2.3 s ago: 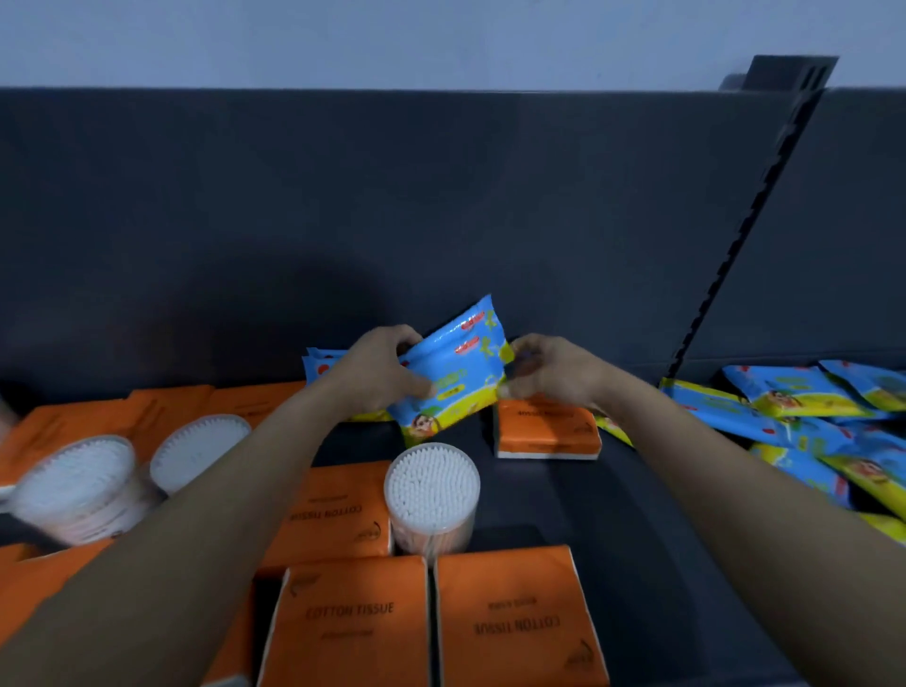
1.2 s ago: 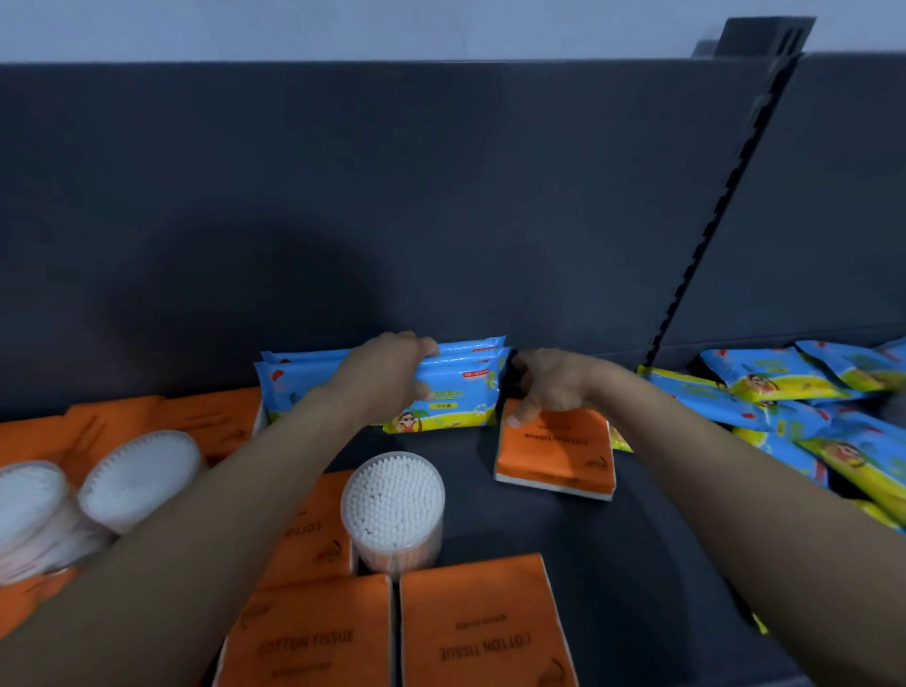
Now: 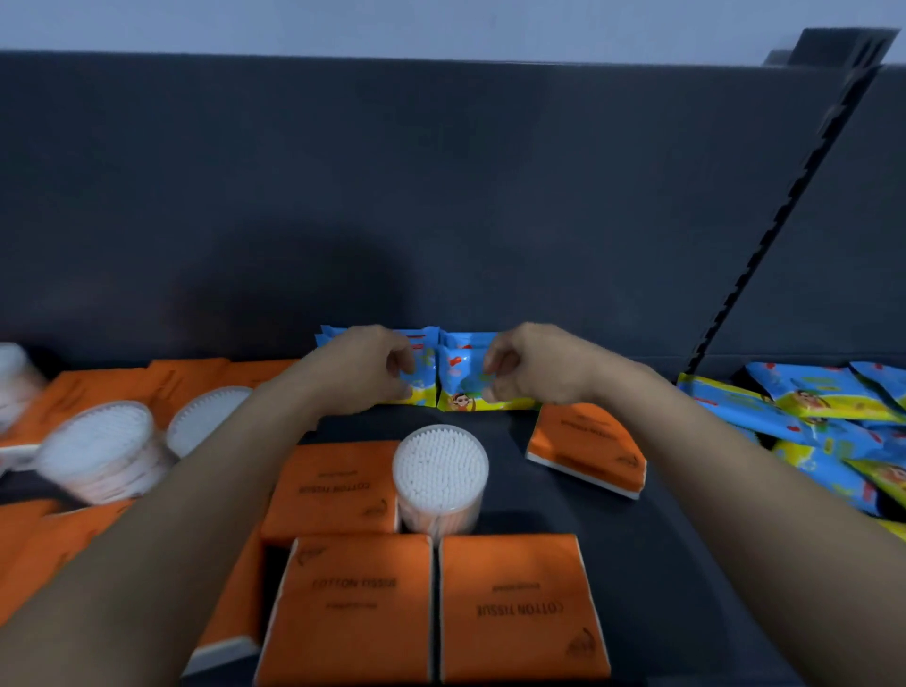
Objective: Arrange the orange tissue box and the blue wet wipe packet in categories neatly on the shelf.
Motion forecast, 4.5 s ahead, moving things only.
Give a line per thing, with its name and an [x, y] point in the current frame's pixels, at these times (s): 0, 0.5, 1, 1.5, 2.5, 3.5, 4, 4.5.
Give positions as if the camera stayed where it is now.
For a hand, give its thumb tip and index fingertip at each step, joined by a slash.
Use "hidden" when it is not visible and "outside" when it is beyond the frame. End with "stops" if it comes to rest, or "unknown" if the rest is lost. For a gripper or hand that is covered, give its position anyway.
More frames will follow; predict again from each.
blue wet wipe packet: [474, 381] [504, 378] stops
orange tissue pack: [334, 489] [342, 479] [484, 310] outside outside outside outside outside
orange tissue pack: [587, 448] [588, 451] [628, 440] outside outside outside outside outside
left hand: [410, 390]/[413, 367] [344, 492]/[358, 419] [485, 317]/[468, 279] outside/[895, 333] outside outside outside outside
right hand: [484, 393]/[487, 369] [544, 452]/[579, 414] [600, 419]/[627, 394] outside outside outside outside outside

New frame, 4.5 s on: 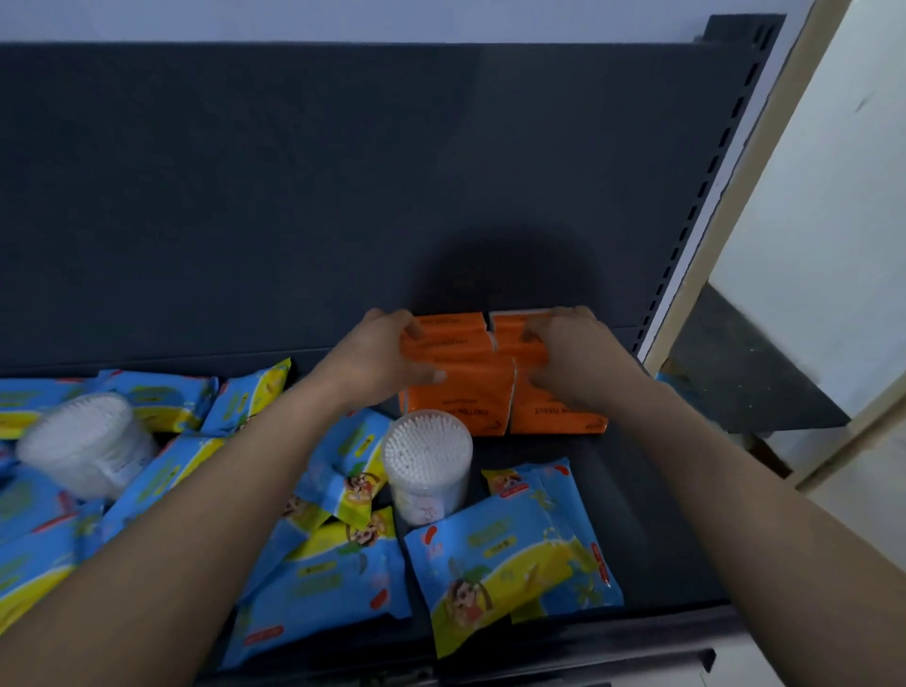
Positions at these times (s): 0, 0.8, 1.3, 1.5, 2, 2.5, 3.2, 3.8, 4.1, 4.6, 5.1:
blue wet wipe packet: [347, 467] [347, 467] [189, 504] [190, 503] [184, 454] outside hidden outside outside outside outside
blue wet wipe packet: hidden [343, 469] [300, 435] [289, 397] [276, 357] outside outside outside outside outside outside
left hand: [443, 371]/[424, 334] [212, 486]/[248, 421] [179, 499]/[215, 428] [178, 500]/[222, 411] [188, 455]/[179, 442] outside outside outside outside outside outside
right hand: [531, 362]/[523, 333] [354, 450]/[310, 424] [340, 408]/[313, 390] [311, 386]/[308, 360] [285, 338]/[303, 329] outside outside outside outside outside outside

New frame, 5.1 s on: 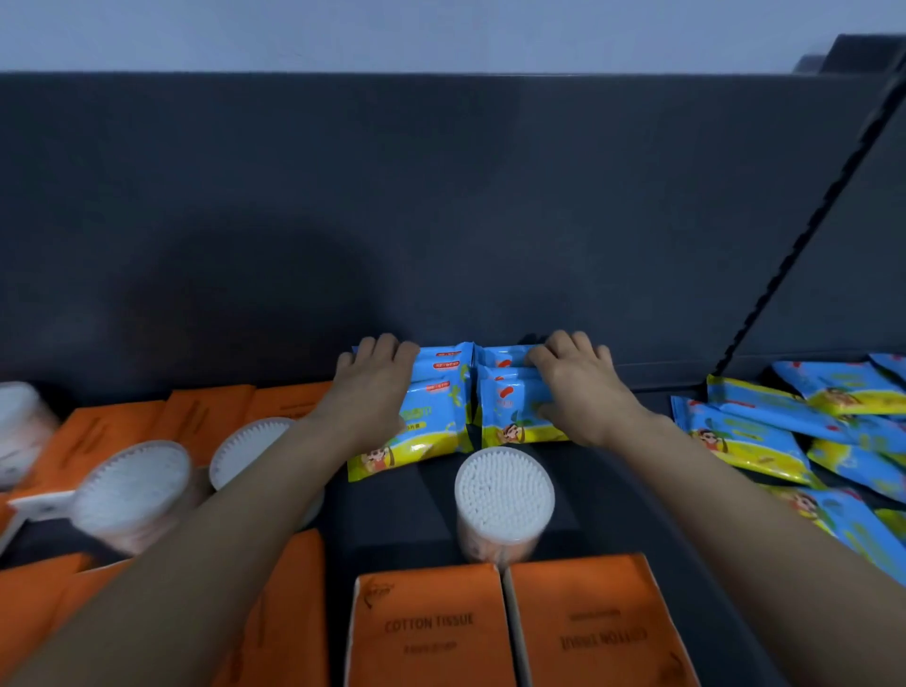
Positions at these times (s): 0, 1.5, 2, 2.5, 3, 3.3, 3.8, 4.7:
blue wet wipe packet: [413, 428] [435, 448] [434, 453] [434, 400] [431, 405] [431, 411] [442, 407] [433, 422]
blue wet wipe packet: [521, 409] [529, 408] [532, 410] [524, 408] [540, 404] [534, 406] [528, 406] [581, 457]
left hand: [403, 413]/[415, 347] [429, 473]/[430, 397] [427, 472]/[424, 388] [400, 391]/[415, 347] [409, 398]/[428, 355] [404, 402]/[424, 345] [417, 406]/[424, 339] [417, 378]/[418, 343]
right hand: [537, 398]/[524, 351] [535, 408]/[524, 336] [542, 414]/[528, 354] [532, 413]/[524, 334] [549, 420]/[521, 362] [547, 421]/[521, 356] [539, 399]/[523, 340] [507, 382]/[495, 339]

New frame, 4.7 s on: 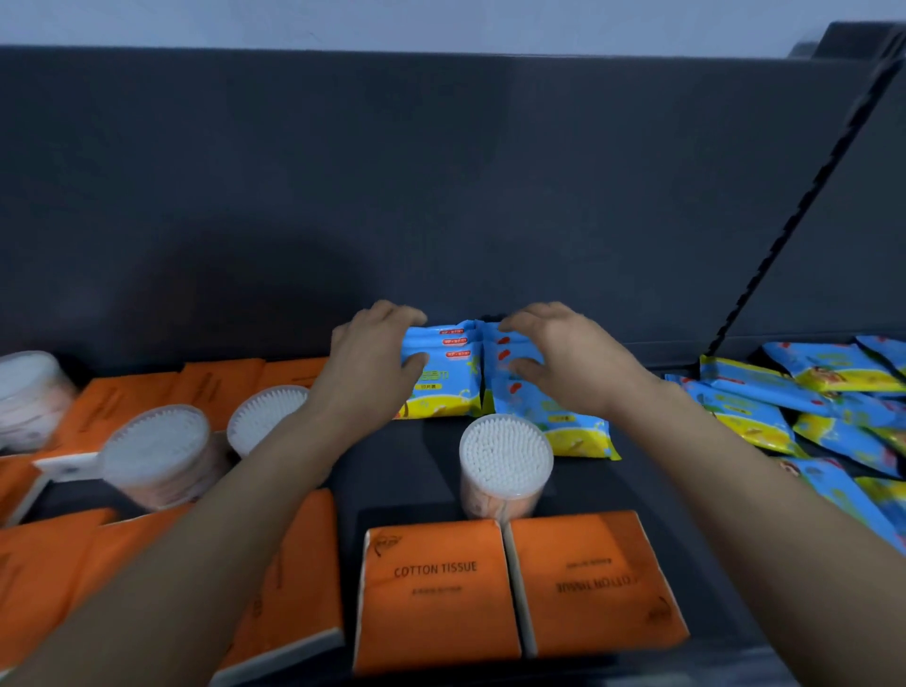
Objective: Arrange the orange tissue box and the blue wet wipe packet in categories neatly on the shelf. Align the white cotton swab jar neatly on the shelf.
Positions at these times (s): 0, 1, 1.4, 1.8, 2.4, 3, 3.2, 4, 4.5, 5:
orange tissue pack: [436, 592] [426, 581] [582, 529] outside outside outside outside outside outside outside
orange tissue pack: [595, 582] [574, 558] [713, 514] outside outside outside outside outside outside outside
left hand: [423, 346]/[424, 314] [451, 622]/[422, 513] [613, 538]/[579, 471] outside outside outside outside outside outside outside
right hand: [509, 351]/[497, 312] [606, 613]/[584, 543] [759, 542]/[743, 479] outside outside outside outside outside outside outside

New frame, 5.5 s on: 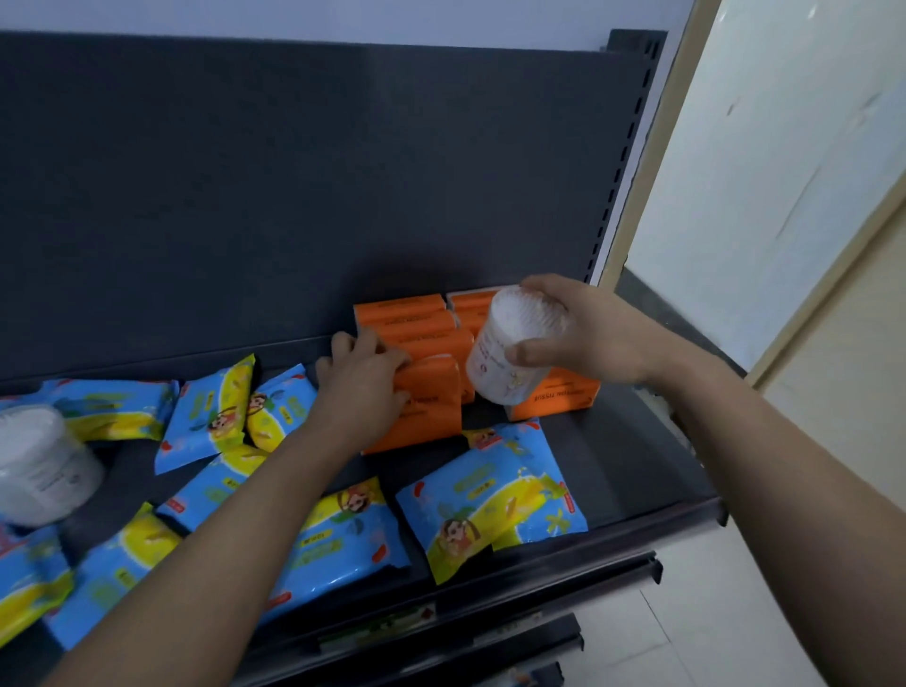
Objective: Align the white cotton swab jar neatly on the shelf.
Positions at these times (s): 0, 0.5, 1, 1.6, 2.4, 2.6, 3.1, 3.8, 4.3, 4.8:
orange tissue pack: [418, 404] [389, 411] [389, 411] [389, 411] [389, 411] [389, 411] [389, 411] hidden hidden hidden
white cotton swab jar: [512, 344] [458, 347] [230, 402] [153, 445] [150, 459] [150, 459] [150, 459] [150, 459] hidden hidden
blue wet wipe packet: [215, 486] [215, 486] [215, 486] [215, 486] [176, 534] [207, 521] [211, 473] outside hidden hidden
left hand: [408, 382]/[406, 345] [371, 383]/[364, 338] [50, 463]/[80, 431] outside outside [2, 657]/outside outside unknown
right hand: [505, 347]/[517, 273] [446, 350]/[441, 283] [187, 446]/[182, 341] [68, 490]/[81, 388] [190, 527]/[229, 478] [199, 545]/[247, 453] [213, 451]/[214, 417] outside unknown

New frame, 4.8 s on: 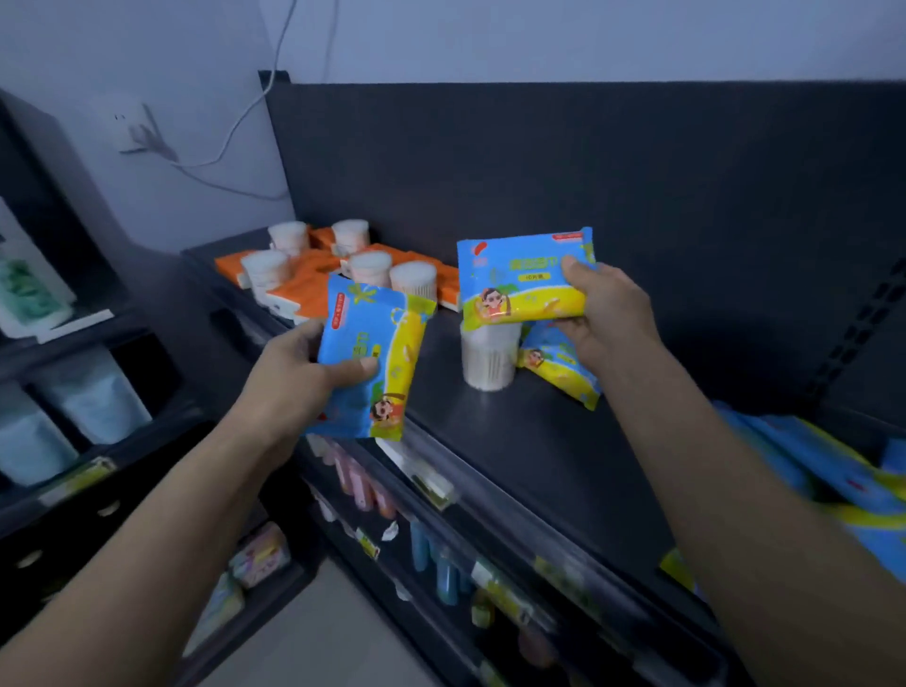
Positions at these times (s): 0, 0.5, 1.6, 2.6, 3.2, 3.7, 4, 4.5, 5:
blue wet wipe packet: [371, 358] [469, 272] [507, 321] [502, 320] [461, 313] stops
blue wet wipe packet: [525, 278] [591, 281] [576, 360] [563, 344] [595, 347] [595, 347] [595, 347] [595, 347] hidden
orange tissue pack: hidden hidden [331, 304] [331, 304] [331, 304] [331, 304] [332, 309] [318, 269] [579, 337]
orange tissue pack: hidden [376, 341] [376, 341] [376, 341] [376, 341] [370, 339] [372, 337] [368, 304] [751, 455]
left hand: [379, 366]/[372, 343] [456, 272]/[457, 252] [483, 303]/[500, 274] [488, 297]/[498, 261] [365, 274]/[368, 261] [325, 308]/[308, 302] [331, 319]/[323, 297] [317, 268]/[319, 253] [567, 298]/[567, 319]
right hand: [552, 263]/[563, 266] [606, 283]/[630, 257] [574, 357]/[594, 326] [551, 322]/[583, 288] [418, 267]/[423, 250] [349, 334]/[386, 316] [344, 331]/[382, 322] [361, 305]/[372, 287] [747, 426]/[788, 426]

